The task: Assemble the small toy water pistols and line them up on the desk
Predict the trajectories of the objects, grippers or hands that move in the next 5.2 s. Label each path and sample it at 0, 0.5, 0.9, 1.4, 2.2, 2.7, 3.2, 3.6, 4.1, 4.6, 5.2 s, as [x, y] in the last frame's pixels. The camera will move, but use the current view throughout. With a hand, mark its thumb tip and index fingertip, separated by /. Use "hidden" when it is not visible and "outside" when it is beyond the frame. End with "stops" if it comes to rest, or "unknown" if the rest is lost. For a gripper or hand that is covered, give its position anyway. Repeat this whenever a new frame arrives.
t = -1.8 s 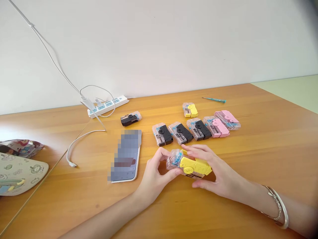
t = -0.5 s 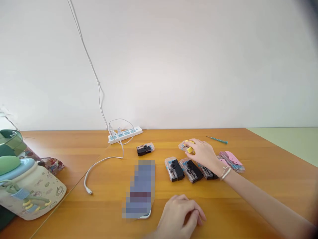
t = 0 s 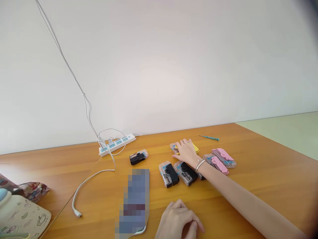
clear water pistol body: [224, 158] [224, 158] [222, 152] [194, 189] [189, 202] [183, 202] [189, 214] [183, 193] [180, 209] stops
pink water pistol grip: [226, 155] [218, 164] [211, 173] [199, 188] [196, 186] [192, 192] [201, 200] [203, 209] [197, 201] [193, 200] [192, 199]
left hand: [190, 225]/[203, 234] [187, 222]/[199, 234] [188, 218]/[196, 234] [192, 208]/[192, 199] [183, 194]/[184, 201] [175, 191]/[178, 197] [175, 196]/[179, 193] [180, 198]/[181, 188] [188, 206]/[185, 197] [186, 202]/[182, 191] [184, 196]/[183, 193]
right hand: [175, 151]/[176, 145] [213, 152]/[213, 149] [219, 155]/[218, 151] [195, 196]/[184, 181] [194, 183]/[189, 171] [201, 202]/[188, 190] [208, 206]/[194, 199] [201, 198]/[185, 183] [192, 183]/[184, 184] [195, 200]/[183, 187] [192, 198]/[195, 200]

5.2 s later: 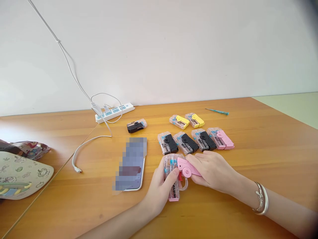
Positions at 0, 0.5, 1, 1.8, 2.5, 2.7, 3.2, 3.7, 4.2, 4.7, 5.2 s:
clear water pistol body: [173, 175] [176, 174] [194, 192] [195, 207] stops
pink water pistol grip: [189, 168] [194, 165] [200, 156] [190, 171] [185, 165] [179, 161] [179, 163] [177, 161] [182, 161] [188, 179] [183, 177]
left hand: [181, 165]/[181, 162] [179, 168]/[176, 151] [197, 204]/[193, 198] [184, 176]/[179, 166] [187, 174]/[186, 183] [182, 168]/[187, 174] [181, 169]/[189, 181] [177, 166]/[185, 179] [182, 171]/[190, 177] [180, 174]/[194, 182] [186, 172]/[184, 184]
right hand: [190, 167]/[192, 169] [189, 167]/[184, 157] [197, 156]/[193, 152] [188, 172]/[191, 165] [195, 158]/[191, 163] [195, 161]/[190, 164] [190, 167]/[191, 173] [185, 167]/[183, 167] [199, 159]/[197, 165] [197, 172]/[189, 173] [194, 173]/[190, 174]

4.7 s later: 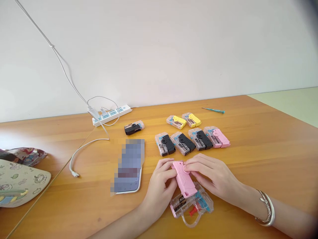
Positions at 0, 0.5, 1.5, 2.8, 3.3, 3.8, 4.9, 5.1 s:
pink water pistol grip: [184, 179] [180, 177] [179, 178] [183, 183] [182, 184] [184, 186] [188, 181] [189, 181]
small round pink cap: [187, 169] [186, 172] [193, 168] [189, 177] [189, 181] hidden hidden hidden
small round pink cap: hidden hidden [196, 163] [196, 163] [196, 163] [196, 163] [192, 172] [193, 172]
left hand: [177, 174]/[191, 181] [183, 171]/[181, 184] [178, 170]/[185, 182] [186, 177]/[187, 189] [187, 179]/[189, 188] [191, 192]/[191, 196] [191, 188]/[198, 191] [190, 189]/[198, 190]
right hand: [194, 171]/[185, 172] [191, 172]/[187, 174] [198, 159]/[202, 167] [195, 177]/[191, 182] [192, 180]/[193, 180] [191, 187]/[200, 197] [195, 168]/[195, 169] [198, 172]/[194, 173]

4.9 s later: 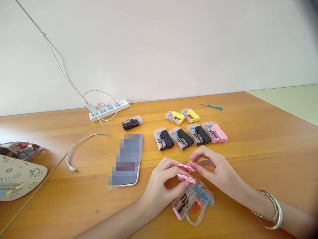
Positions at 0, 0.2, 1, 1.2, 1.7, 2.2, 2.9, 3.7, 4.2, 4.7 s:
clear water pistol body: [193, 200] [193, 200] [193, 200] [193, 200] [193, 200] [198, 204] [185, 180] [175, 166] [177, 168] [178, 170]
pink water pistol grip: [186, 174] [186, 174] [187, 180] [187, 182] [192, 167] [203, 156] [199, 154] [195, 172] [195, 176] [194, 179]
left hand: [188, 181]/[195, 183] [187, 181]/[195, 183] [189, 185]/[196, 186] [187, 186]/[195, 188] [182, 180]/[190, 167] [201, 221]/[202, 184] [188, 189]/[187, 160] [176, 161]/[177, 159] [179, 167]/[177, 170] [179, 171]/[176, 175]
right hand: [192, 162]/[192, 163] [196, 166]/[192, 167] [196, 175]/[198, 179] [196, 174]/[198, 179] [195, 168]/[191, 158] [198, 153]/[194, 147] [196, 155]/[189, 142] [187, 181]/[188, 167] [185, 183]/[186, 171] [187, 191]/[177, 169]

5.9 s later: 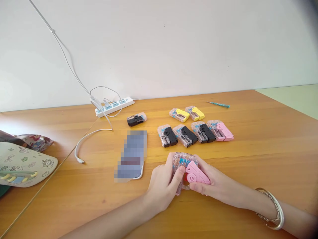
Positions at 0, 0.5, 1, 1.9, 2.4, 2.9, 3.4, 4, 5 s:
clear water pistol body: [183, 167] [190, 163] [254, 118] [240, 124] [236, 123] stops
pink water pistol grip: [197, 174] [201, 167] [241, 132] [242, 127] [241, 124] stops
clear water pistol body: [217, 131] [217, 131] [217, 131] [217, 131] [221, 134] [223, 129] [222, 127] [181, 155] [186, 187]
pink water pistol grip: [225, 131] [225, 131] [225, 131] [225, 131] [228, 135] [229, 131] [228, 132] [196, 162] [201, 174]
left hand: [185, 165]/[180, 171] [188, 173]/[189, 174] [185, 180]/[191, 183] [185, 185]/[191, 188] [187, 190]/[194, 190] [187, 190]/[197, 195] [186, 177]/[197, 178] [182, 160]/[184, 154] [195, 177]/[192, 167]
right hand: [189, 184]/[180, 164] [191, 171]/[187, 164] [218, 131]/[217, 125] [231, 122]/[229, 118] [218, 145]/[215, 127] [222, 133]/[215, 126] [232, 130]/[222, 123] [197, 186]/[181, 181] [206, 171]/[193, 163]

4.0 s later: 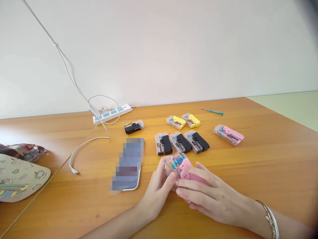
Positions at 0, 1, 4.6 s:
clear water pistol body: [177, 165] [182, 199] hidden
pink water pistol grip: [191, 173] [196, 184] [199, 173]
left hand: [178, 170]/[181, 163] [191, 188]/[189, 177] [198, 201]/[209, 234]
right hand: [193, 197]/[178, 192] [202, 181]/[189, 172] [197, 172]/[190, 165]

